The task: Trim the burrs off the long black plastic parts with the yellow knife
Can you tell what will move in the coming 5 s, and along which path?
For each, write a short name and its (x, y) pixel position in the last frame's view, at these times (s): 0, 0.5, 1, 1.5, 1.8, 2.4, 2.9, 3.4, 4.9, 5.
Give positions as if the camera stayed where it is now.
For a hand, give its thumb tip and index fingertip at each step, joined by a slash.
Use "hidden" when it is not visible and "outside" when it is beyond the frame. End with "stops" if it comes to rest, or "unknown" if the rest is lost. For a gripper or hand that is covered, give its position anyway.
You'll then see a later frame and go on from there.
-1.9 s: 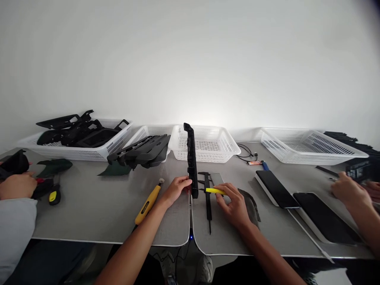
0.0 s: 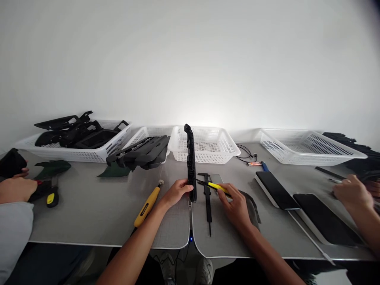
long black plastic part: (191, 162) (191, 167) (192, 166) (190, 164) (188, 163) (188, 161) (189, 162) (188, 170) (191, 173) (191, 173)
yellow and black utility knife: (215, 186) (213, 187) (215, 189) (215, 192) (214, 192) (215, 195) (214, 192) (214, 190) stops
left hand: (194, 187)/(193, 191) (189, 188)/(187, 193) (190, 188)/(187, 192) (188, 185)/(187, 188) (187, 182)/(188, 185) (187, 181)/(189, 184) (188, 182)/(189, 186) (190, 187)/(189, 188) (193, 189)/(198, 187) (194, 189)/(199, 188)
right hand: (219, 190)/(215, 188) (217, 191)/(214, 188) (218, 192)/(215, 190) (218, 194)/(215, 193) (217, 194)/(214, 193) (218, 196)/(215, 196) (219, 193)/(216, 194) (219, 191)/(216, 192) stops

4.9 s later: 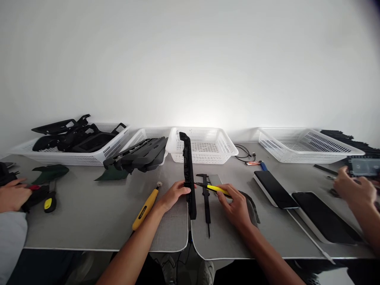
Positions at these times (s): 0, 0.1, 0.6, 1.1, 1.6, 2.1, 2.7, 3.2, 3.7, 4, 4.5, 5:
long black plastic part: (189, 174) (189, 174) (190, 175) (191, 176) (190, 178) (191, 178) (190, 182) (189, 187) (189, 190) stops
left hand: (191, 190)/(197, 188) (192, 190)/(197, 188) (196, 193)/(198, 192) (196, 194)/(199, 192) (196, 193)/(198, 189) (196, 193)/(199, 189) (191, 187)/(199, 188) (194, 187)/(197, 189) (194, 186)/(194, 194) stops

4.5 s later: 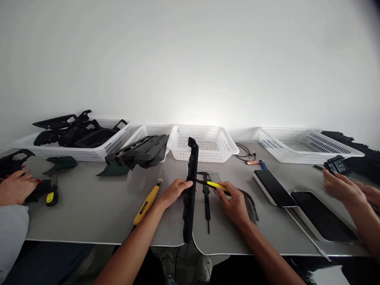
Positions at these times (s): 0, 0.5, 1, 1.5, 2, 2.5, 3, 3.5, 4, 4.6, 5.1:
long black plastic part: (190, 188) (190, 190) (190, 191) (196, 193) (195, 192) (192, 192) (191, 200) (189, 205) (188, 211) (190, 214) (186, 215)
left hand: (194, 181)/(197, 192) (192, 183)/(197, 191) (194, 184)/(199, 185) (197, 187)/(198, 191) (197, 188)/(196, 192) (192, 181)/(198, 183) (193, 182)/(192, 192) (193, 185)/(197, 187) (195, 187)/(198, 185) (199, 188)/(199, 189) unknown

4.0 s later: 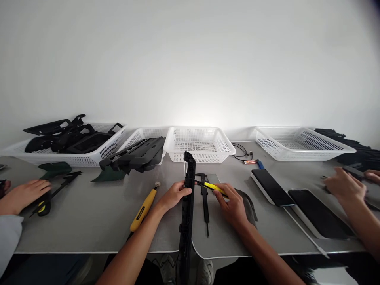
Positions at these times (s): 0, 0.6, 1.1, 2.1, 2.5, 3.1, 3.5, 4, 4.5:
long black plastic part: (187, 216) (188, 218) (184, 220) (176, 224) (177, 221) stops

